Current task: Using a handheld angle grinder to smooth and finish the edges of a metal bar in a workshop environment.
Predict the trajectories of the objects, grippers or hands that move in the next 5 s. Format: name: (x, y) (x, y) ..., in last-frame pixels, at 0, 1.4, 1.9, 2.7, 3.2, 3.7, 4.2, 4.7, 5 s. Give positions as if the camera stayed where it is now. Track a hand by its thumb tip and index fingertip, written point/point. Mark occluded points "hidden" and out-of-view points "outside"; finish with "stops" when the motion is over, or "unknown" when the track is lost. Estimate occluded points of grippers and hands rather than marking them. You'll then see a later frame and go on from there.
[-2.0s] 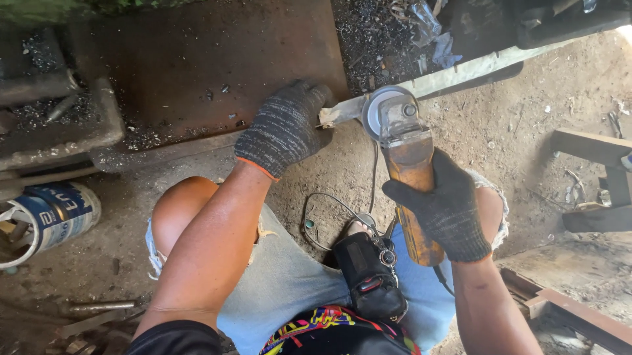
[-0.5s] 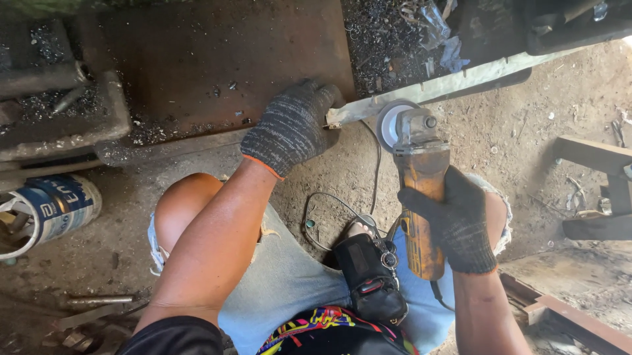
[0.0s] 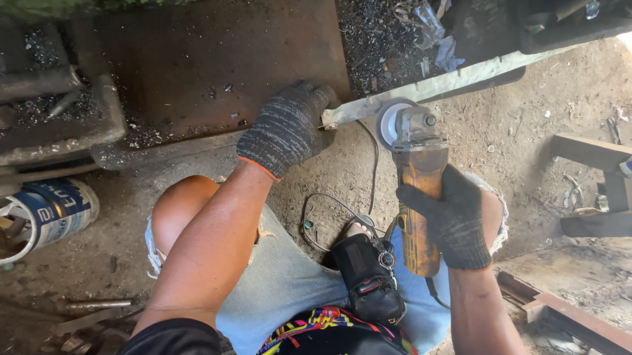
orange angle grinder: (419, 183) (425, 175) (427, 175) (397, 191) (396, 191) (397, 191) (388, 187) (390, 191) (400, 195)
long metal angle bar: (457, 79) (454, 81) (455, 81) (447, 83) (443, 84) (445, 84) (445, 85) (448, 83) (451, 82)
right hand: (401, 186)/(421, 177) (412, 178)/(421, 171) (412, 179)/(420, 171) (374, 204)/(393, 185) (372, 203)/(395, 184) (366, 203)/(390, 186) (367, 200)/(385, 185) (365, 200)/(384, 189) (378, 207)/(400, 188)

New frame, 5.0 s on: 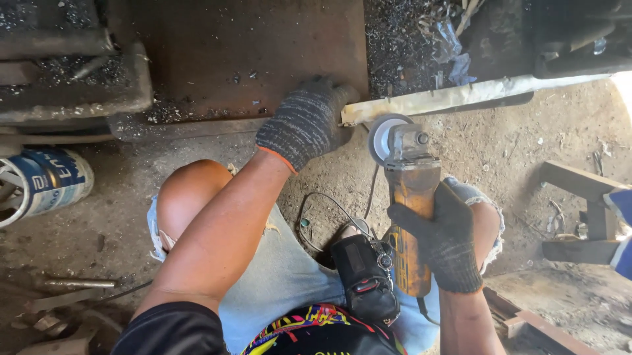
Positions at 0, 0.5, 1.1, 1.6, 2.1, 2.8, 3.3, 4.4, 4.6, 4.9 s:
orange angle grinder: (412, 197) (410, 199) (399, 187) (401, 192) (399, 190) (401, 188) (393, 185) (392, 191) (403, 196) (398, 192)
right hand: (390, 206)/(411, 190) (393, 207)/(413, 189) (377, 198)/(394, 184) (380, 204)/(399, 187) (378, 197)/(398, 183) (378, 197)/(394, 188) (378, 199)/(388, 201) (373, 200)/(387, 190) (378, 206)/(395, 193) (375, 202)/(391, 188)

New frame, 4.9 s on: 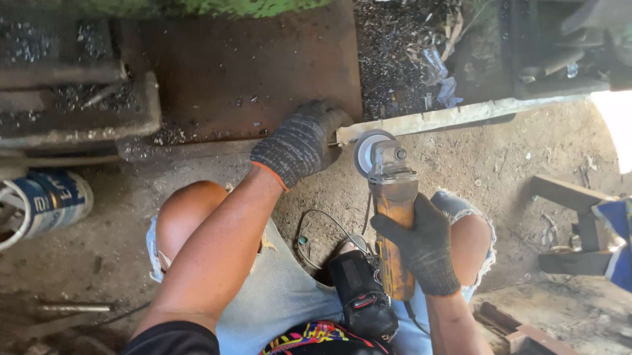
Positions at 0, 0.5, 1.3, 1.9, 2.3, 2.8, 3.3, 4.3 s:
long metal angle bar: (464, 114) (483, 109) (455, 116) (443, 118) (443, 119) (443, 117) (446, 117) (449, 117)
left hand: (342, 149)/(349, 125) (350, 149)/(352, 124) (334, 150)/(350, 129) (337, 150)/(344, 127) (326, 148)/(349, 128) (330, 148)/(345, 131) (334, 150)/(351, 124) (338, 144)/(355, 127)
right hand: (371, 217)/(387, 203) (375, 217)/(395, 197) (384, 214)/(395, 218) (385, 216)/(391, 203) (381, 212)/(385, 196) (378, 215)/(382, 194) (384, 216)/(395, 210) (383, 217)/(393, 210)

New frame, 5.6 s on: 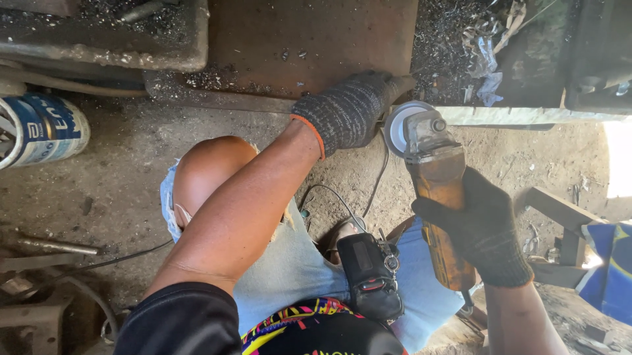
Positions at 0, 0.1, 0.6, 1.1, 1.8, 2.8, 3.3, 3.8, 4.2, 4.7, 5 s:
orange angle grinder: (437, 185) (437, 185) (439, 193) (438, 198) (434, 192) (447, 205) (467, 226) (514, 267) (539, 288) (535, 282) (613, 311)
long metal angle bar: (508, 115) (506, 115) (507, 116) (507, 115) (509, 113) (520, 113) (532, 111) (499, 111) (466, 101) (454, 94) (529, 134)
left hand: (380, 123)/(414, 81) (381, 123)/(414, 77) (377, 118)/(413, 79) (377, 123)/(398, 101) (378, 126)/(391, 99) (384, 128)/(400, 105) (384, 130)/(399, 101) (352, 120)/(336, 84) (304, 105)/(305, 63) (342, 112)/(325, 46) (514, 139)/(541, 93)
right hand: (421, 205)/(430, 183) (420, 205)/(430, 179) (422, 209)/(436, 197) (423, 212)/(433, 205) (412, 203)/(425, 197) (422, 215)/(439, 201) (447, 240)/(456, 220) (500, 276)/(506, 278) (538, 292)/(526, 284) (532, 288)/(529, 278) (630, 329)/(601, 283)

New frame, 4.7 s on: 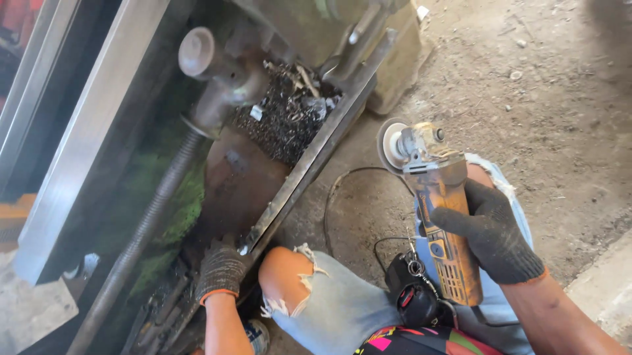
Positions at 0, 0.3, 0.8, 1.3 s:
orange angle grinder: (440, 205) (480, 174) (533, 176) (564, 169)
long metal angle bar: (318, 146) (321, 144) (336, 124) (350, 166)
left hand: (256, 244)/(231, 231) (310, 163)/(291, 136) (352, 132)/(344, 105) (340, 193)/(340, 170)
right hand: (434, 215)/(436, 205) (493, 181)/(456, 160) (542, 176)/(508, 156) (543, 180)/(543, 161)

